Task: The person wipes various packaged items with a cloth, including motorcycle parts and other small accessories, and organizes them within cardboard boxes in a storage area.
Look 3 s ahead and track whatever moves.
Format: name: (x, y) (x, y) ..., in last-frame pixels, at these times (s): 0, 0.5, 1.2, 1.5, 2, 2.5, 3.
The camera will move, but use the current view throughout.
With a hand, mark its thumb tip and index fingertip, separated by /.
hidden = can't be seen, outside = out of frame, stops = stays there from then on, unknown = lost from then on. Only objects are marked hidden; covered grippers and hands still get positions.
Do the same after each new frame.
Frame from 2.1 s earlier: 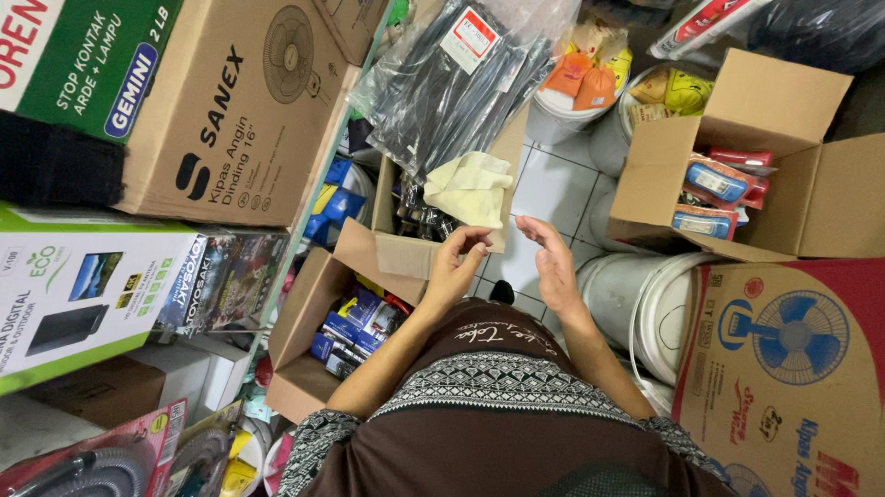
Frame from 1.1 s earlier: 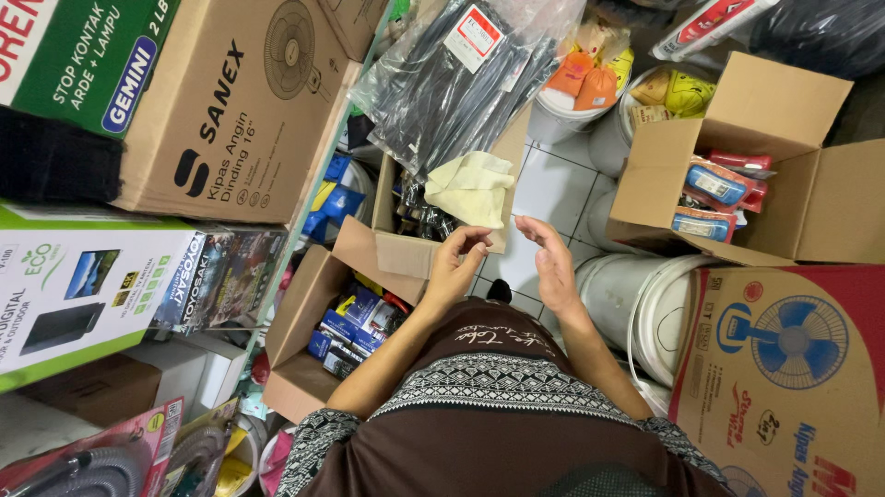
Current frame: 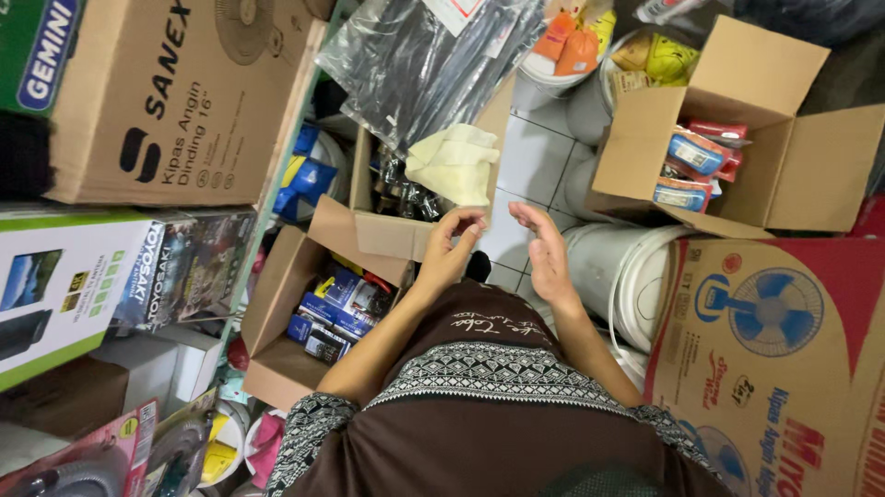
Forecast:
pale yellow cloth: (454, 163) (454, 163) (454, 163) (449, 183) (432, 171) (459, 173) (528, 78)
left hand: (476, 227)/(483, 215) (474, 230)/(485, 221) (440, 222)/(438, 210) (438, 192)/(424, 164) (441, 180)/(416, 143) (457, 171)/(464, 152) (524, 90)/(525, 83)
right hand: (535, 243)/(520, 206) (540, 240)/(526, 204) (477, 220)/(480, 188) (464, 164)/(449, 135) (460, 160)/(457, 151) (499, 149)/(490, 143) (534, 110)/(545, 101)

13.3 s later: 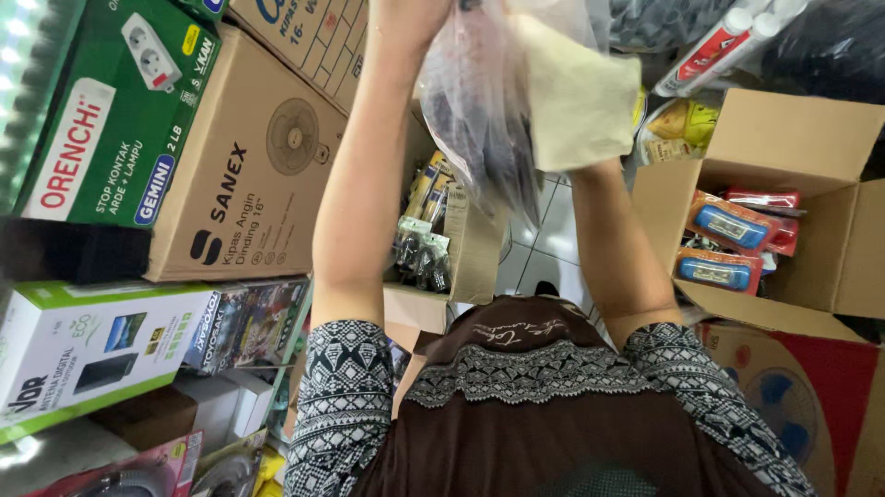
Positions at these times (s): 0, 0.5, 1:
pale yellow cloth: (578, 99) (529, 166) (584, 188)
right hand: (537, 86)/(541, 56) (514, 184)/(509, 169) (585, 192)/(592, 168)

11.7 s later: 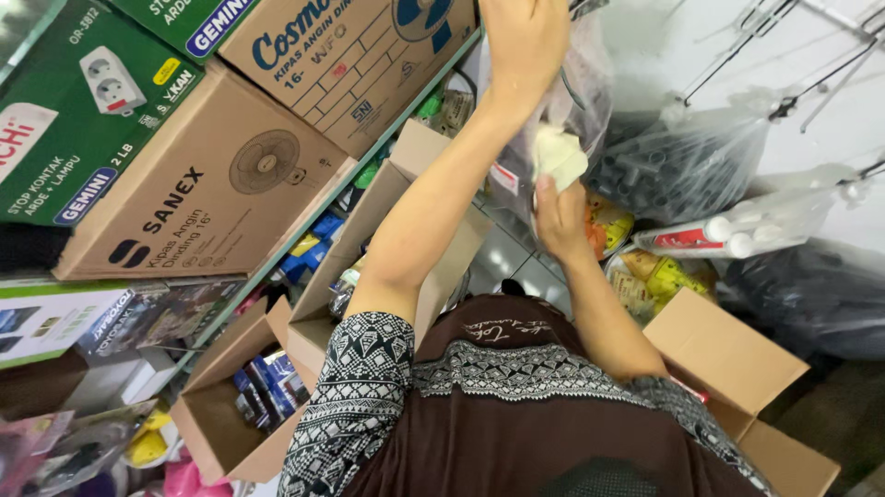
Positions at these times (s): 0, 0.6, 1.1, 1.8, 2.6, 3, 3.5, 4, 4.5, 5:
pale yellow cloth: (557, 156) outside outside outside outside outside outside outside outside outside
bunch of clear plastic packs of black cable ties: (560, 110) (533, 78) outside outside outside outside outside outside outside outside
right hand: (550, 180)/(547, 156) outside outside outside outside outside outside outside outside outside

